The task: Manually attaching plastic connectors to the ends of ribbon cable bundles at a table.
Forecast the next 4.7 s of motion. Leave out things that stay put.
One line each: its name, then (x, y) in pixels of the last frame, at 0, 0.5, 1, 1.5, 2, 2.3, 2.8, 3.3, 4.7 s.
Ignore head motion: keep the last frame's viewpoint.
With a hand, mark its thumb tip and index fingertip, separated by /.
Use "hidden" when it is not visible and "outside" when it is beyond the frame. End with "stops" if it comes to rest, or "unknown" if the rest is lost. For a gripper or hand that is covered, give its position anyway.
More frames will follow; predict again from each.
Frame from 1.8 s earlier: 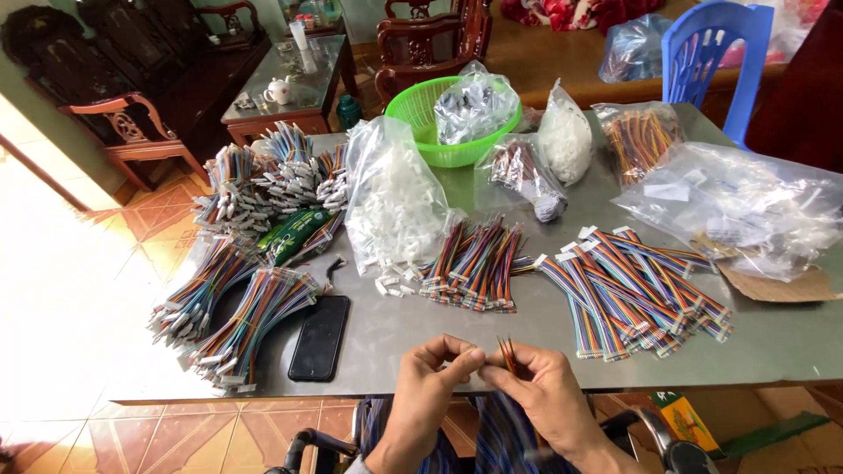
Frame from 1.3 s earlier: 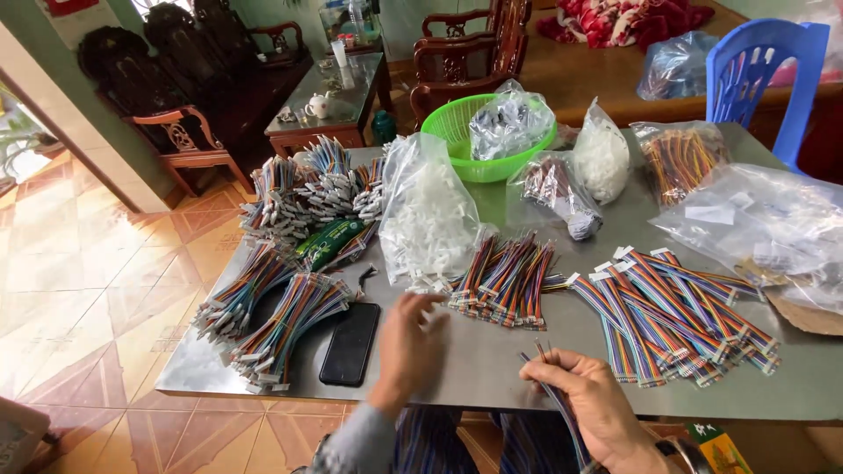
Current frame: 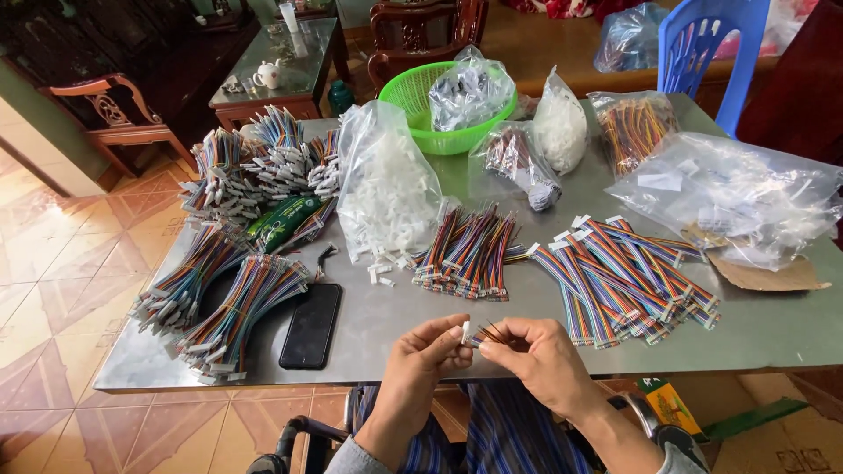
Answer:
left hand: (460, 330)/(469, 318) (463, 331)/(471, 321) (466, 336)/(472, 324) (462, 332)/(469, 323) (470, 330)/(471, 344) (464, 333)/(472, 330) (464, 330)/(470, 318) (465, 332)/(470, 319) (464, 341)/(474, 324)

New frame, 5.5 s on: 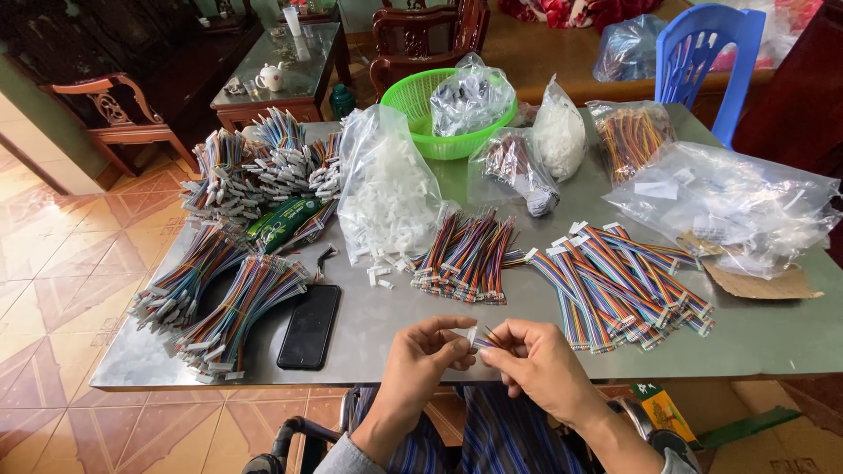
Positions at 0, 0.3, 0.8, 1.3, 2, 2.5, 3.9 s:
rainbow ribbon cable: (498, 344) (495, 341) (498, 346) (494, 344) (489, 348) (508, 369) (498, 375)
small white plastic connector: (472, 336) (474, 336) (472, 334) (477, 332) (471, 327) (492, 306) (487, 309)
left hand: (469, 338)/(477, 325) (465, 339)/(478, 325) (467, 338)/(474, 321) (475, 336)/(480, 350) (464, 326)/(463, 349) (480, 335)/(486, 339) (481, 397)/(460, 375)
right hand: (479, 351)/(484, 361) (483, 344)/(483, 358) (479, 347)/(478, 361) (479, 345)/(476, 355) (473, 345)/(468, 350) (494, 324)/(490, 321) (498, 331)/(501, 338)

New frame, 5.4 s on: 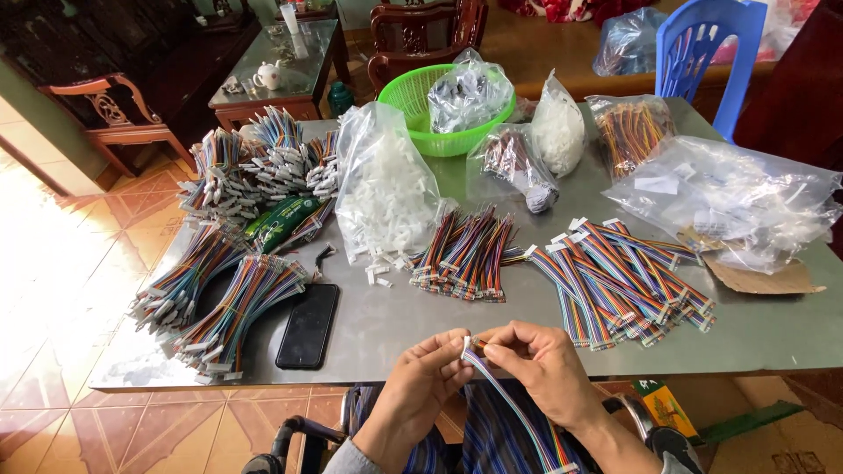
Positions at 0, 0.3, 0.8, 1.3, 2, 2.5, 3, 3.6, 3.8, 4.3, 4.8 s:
rainbow ribbon cable: (515, 406) (515, 405) (525, 407) (519, 403) (507, 375) (494, 357) (497, 363) (490, 356) (490, 357) (564, 284) (558, 272)
small white plastic connector: (466, 346) (469, 346) (474, 347) (475, 341) (471, 342) (473, 344) (469, 340) (466, 342) (466, 341) (537, 242) (535, 250)
left hand: (461, 339)/(468, 337) (463, 338)/(468, 338) (470, 338)/(475, 339) (477, 349)/(476, 337) (471, 348)/(471, 337) (470, 349)/(473, 341) (467, 338)/(465, 335) (464, 333)/(468, 353) (464, 332)/(466, 356) (443, 266)/(437, 269) (447, 230)/(450, 251)
right hand: (486, 349)/(481, 358) (485, 350)/(483, 363) (490, 349)/(492, 364) (488, 348)/(489, 365) (483, 349)/(480, 360) (479, 349)/(476, 359) (481, 348)/(480, 365) (473, 359)/(475, 371) (477, 353)/(490, 375) (559, 287)/(560, 280) (532, 313)/(535, 297)

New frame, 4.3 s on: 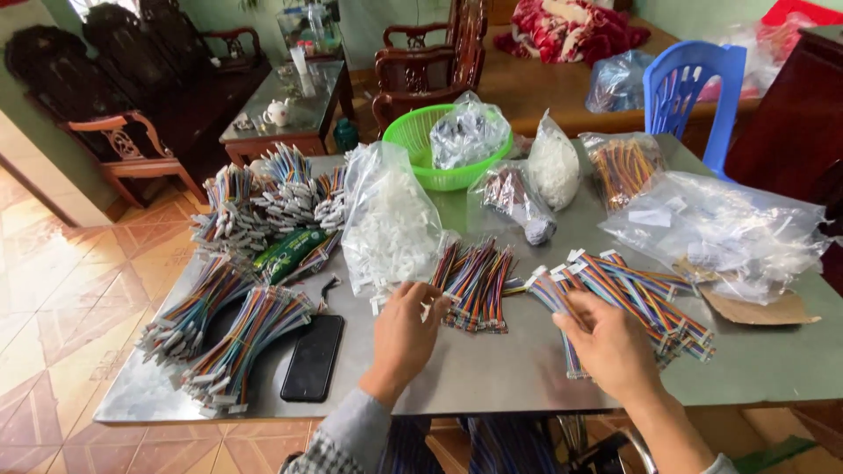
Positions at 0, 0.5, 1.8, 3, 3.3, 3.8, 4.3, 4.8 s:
rainbow ribbon cable: hidden hidden (504, 344) (499, 423) (496, 442) (509, 382) (530, 408) (523, 395)
left hand: (446, 299)/(440, 301) (449, 263)/(453, 284) (490, 392)/(487, 406) (481, 386)/(474, 378) (494, 376)/(485, 384) (480, 365)/(477, 380) (432, 338)/(433, 323) (421, 332)/(418, 329)
right hand: (558, 319)/(559, 312) (534, 345)/(536, 329) (483, 383)/(481, 387) (487, 374)/(495, 384) (475, 391)/(472, 402) (479, 383)/(480, 396) (498, 368)/(494, 373) (492, 370)/(494, 385)

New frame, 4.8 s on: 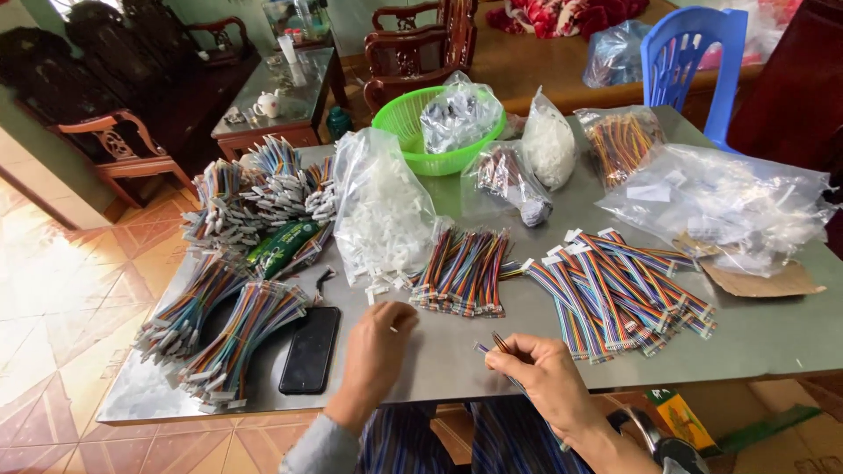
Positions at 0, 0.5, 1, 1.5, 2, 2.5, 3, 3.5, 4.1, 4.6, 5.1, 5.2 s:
rainbow ribbon cable: (519, 379) (500, 358) (502, 361) (500, 359) (500, 359) (503, 363) (502, 364) (499, 363) (497, 365) (495, 367) (523, 375) (509, 369)
small white plastic connector: (394, 328) (468, 349) (470, 351) (472, 356) (475, 358) (476, 357) (476, 357) (477, 351) (477, 350) (475, 346) (512, 308) (504, 298)
left hand: (415, 320)/(413, 316) (463, 347)/(471, 339) (465, 348)/(473, 340) (469, 354)/(476, 343) (470, 362)/(478, 349) (472, 362)/(477, 348) (472, 359)/(478, 350) (472, 350)/(474, 368) (470, 350)/(473, 372) (468, 346)/(467, 369) (541, 438)/(534, 436) (521, 420)/(515, 430)
right hand: (488, 355)/(490, 370) (485, 363)/(481, 377) (486, 365)/(491, 380) (487, 366)/(503, 388) (487, 365)/(494, 384) (486, 370)/(492, 383) (482, 370)/(484, 380) (480, 366)/(486, 385) (480, 362)/(481, 373) (476, 365)/(475, 376) (511, 324)/(505, 329) (515, 325)/(495, 326)

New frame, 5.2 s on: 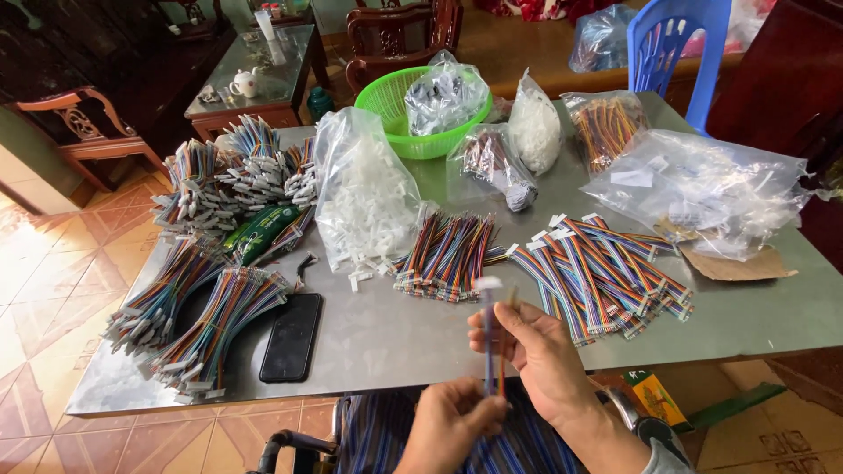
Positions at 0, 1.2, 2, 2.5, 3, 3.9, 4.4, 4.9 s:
rainbow ribbon cable: (494, 353) (484, 368) (477, 410) (482, 410) (498, 408) (507, 407) stops
small white plastic connector: (489, 282) (479, 303) hidden hidden hidden (457, 347) stops
left hand: (505, 402)/(499, 412) (490, 432)/(470, 439) (467, 341)/(462, 347) (465, 341)/(458, 351) (460, 343)/(455, 356) (453, 346)/(459, 339) stops
right hand: (499, 309)/(480, 310) (487, 334)/(486, 332) (462, 360)/(467, 373) (464, 364)/(486, 378) (466, 355)/(465, 370) (473, 353)/(474, 364) stops

